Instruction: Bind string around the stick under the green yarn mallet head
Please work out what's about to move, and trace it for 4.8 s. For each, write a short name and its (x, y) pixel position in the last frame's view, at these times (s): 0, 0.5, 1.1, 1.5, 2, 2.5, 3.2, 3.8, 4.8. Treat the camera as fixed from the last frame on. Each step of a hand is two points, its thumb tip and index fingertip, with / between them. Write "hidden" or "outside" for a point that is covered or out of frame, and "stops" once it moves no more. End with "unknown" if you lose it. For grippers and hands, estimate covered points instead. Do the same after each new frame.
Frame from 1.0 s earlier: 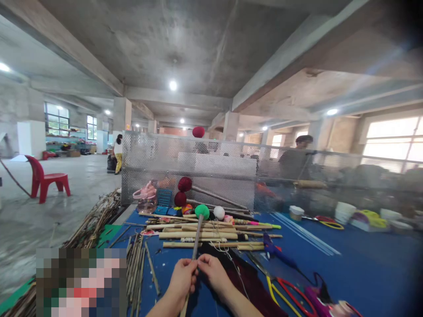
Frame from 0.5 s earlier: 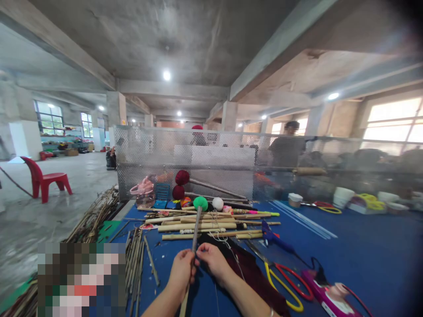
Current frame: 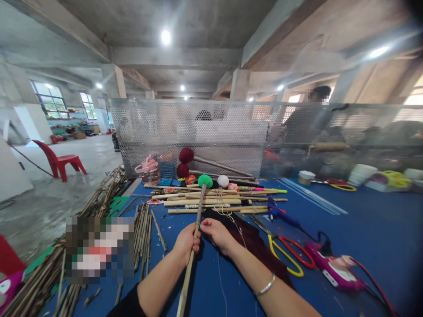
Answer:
wooden mallet stick with green yarn head: (195, 236) (197, 231) (204, 229) (207, 228) (204, 233) (207, 232) (204, 232) (203, 238) (206, 234)
thin gray string: (220, 271) (224, 279) (227, 274) (229, 275) (230, 276) (233, 276) (228, 273) (230, 280) (230, 280)
left hand: (199, 223)/(200, 227) (204, 224)/(204, 231) (209, 223)/(205, 228) (212, 227)/(207, 230) (212, 231)/(207, 234) (214, 234)/(208, 234) (211, 233)/(203, 238) (211, 234)/(205, 240) (210, 232)/(210, 238)
right hand: (200, 226)/(202, 228) (202, 224)/(204, 224) (206, 219)/(205, 221) (206, 222)/(207, 223) (204, 222)/(205, 224) (207, 225)/(208, 226) (202, 227)/(204, 231) (202, 228)/(204, 232) (204, 225)/(206, 230)

